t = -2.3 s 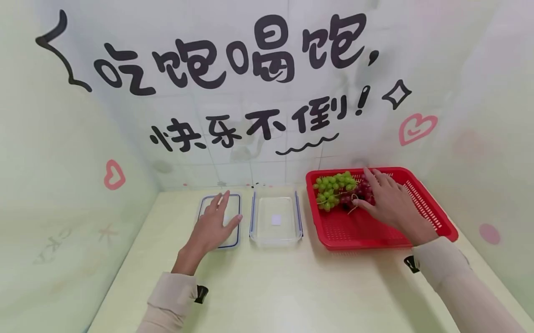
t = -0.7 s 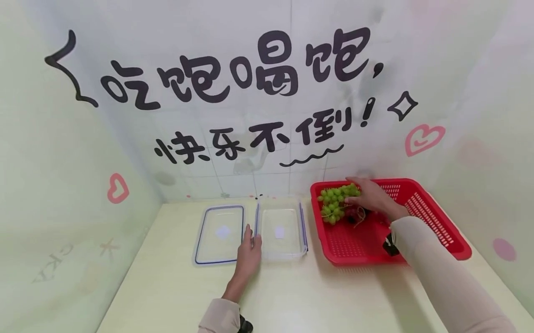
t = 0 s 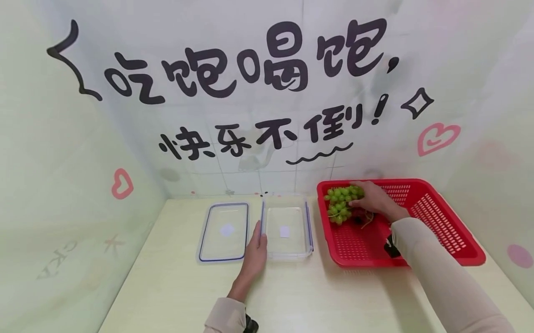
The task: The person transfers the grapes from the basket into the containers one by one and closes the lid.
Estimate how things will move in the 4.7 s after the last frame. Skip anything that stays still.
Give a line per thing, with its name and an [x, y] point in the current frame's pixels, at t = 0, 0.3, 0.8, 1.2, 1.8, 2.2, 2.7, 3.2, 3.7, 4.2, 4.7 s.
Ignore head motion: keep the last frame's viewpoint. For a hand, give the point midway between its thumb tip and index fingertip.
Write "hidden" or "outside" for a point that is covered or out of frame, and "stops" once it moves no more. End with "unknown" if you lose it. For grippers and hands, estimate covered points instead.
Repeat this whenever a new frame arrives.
bunch of green grapes: [345, 193] [344, 194] [345, 193] [349, 193] [351, 182] [345, 175] [327, 175] [307, 182] [294, 186] [287, 192] [284, 196]
right hand: [341, 194] [342, 194] [344, 194] [348, 190] [353, 177] [349, 171] [331, 171] [310, 176] [296, 181] [289, 187] [286, 192]

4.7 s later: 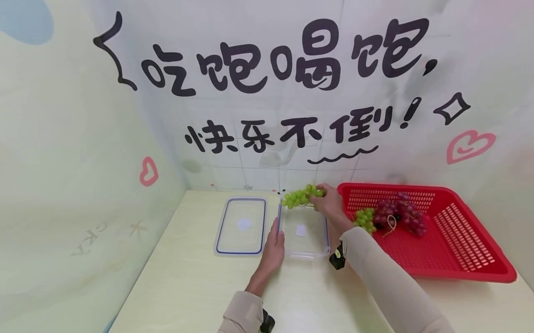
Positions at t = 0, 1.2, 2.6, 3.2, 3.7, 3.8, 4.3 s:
bunch of green grapes: [304, 195] [301, 201] [301, 208] stops
right hand: [305, 191] [302, 197] [302, 193] [309, 190] [327, 184] [331, 184] [358, 185]

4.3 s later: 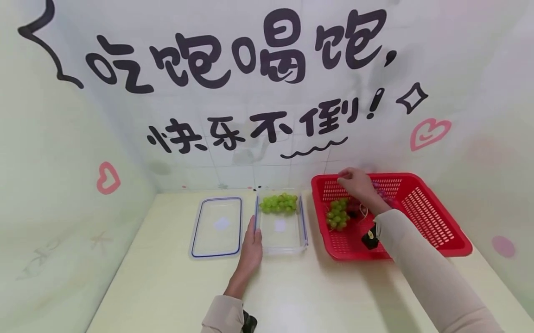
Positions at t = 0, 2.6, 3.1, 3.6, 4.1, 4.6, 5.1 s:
bunch of red grapes: [384, 197] hidden [375, 177] [364, 168] [342, 165] [322, 167] [307, 172]

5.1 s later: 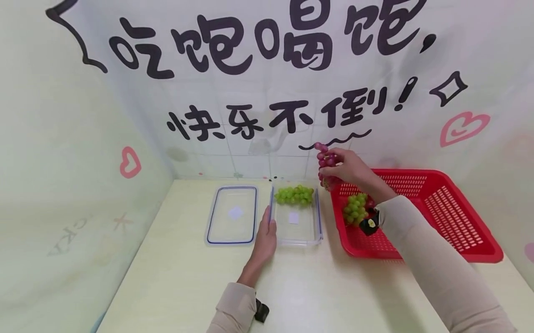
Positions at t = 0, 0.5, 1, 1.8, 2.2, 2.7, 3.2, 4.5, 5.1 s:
bunch of red grapes: [328, 165] [319, 170] [313, 177] [303, 187] [298, 190] [294, 198] [292, 204] [293, 216] [295, 216]
right hand: [313, 164] [305, 170] [299, 176] [290, 188] [287, 191] [284, 199] [282, 208] [283, 206] [305, 180]

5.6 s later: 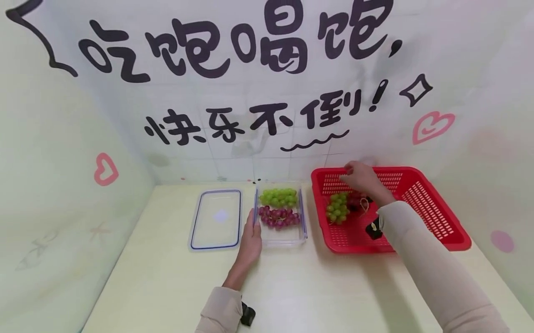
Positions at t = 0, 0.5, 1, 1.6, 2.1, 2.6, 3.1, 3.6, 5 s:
bunch of red grapes: [359, 199] [359, 199] [359, 199] [359, 199] [360, 201] [364, 202] [366, 199] [369, 193] [325, 173]
right hand: [333, 174] [348, 175] [347, 184] [346, 190] [347, 192] [351, 194] [355, 190] [354, 183] [311, 169]

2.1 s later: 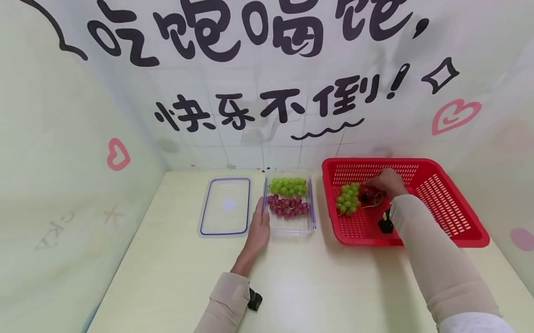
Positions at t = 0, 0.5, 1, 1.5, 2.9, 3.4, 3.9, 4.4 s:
bunch of red grapes: [373, 192] [376, 194] [379, 191] [382, 184] [338, 162] [319, 169] [309, 172] [302, 175]
right hand: [358, 183] [362, 185] [367, 181] [366, 174] [322, 159] [303, 164] [292, 168] [286, 172]

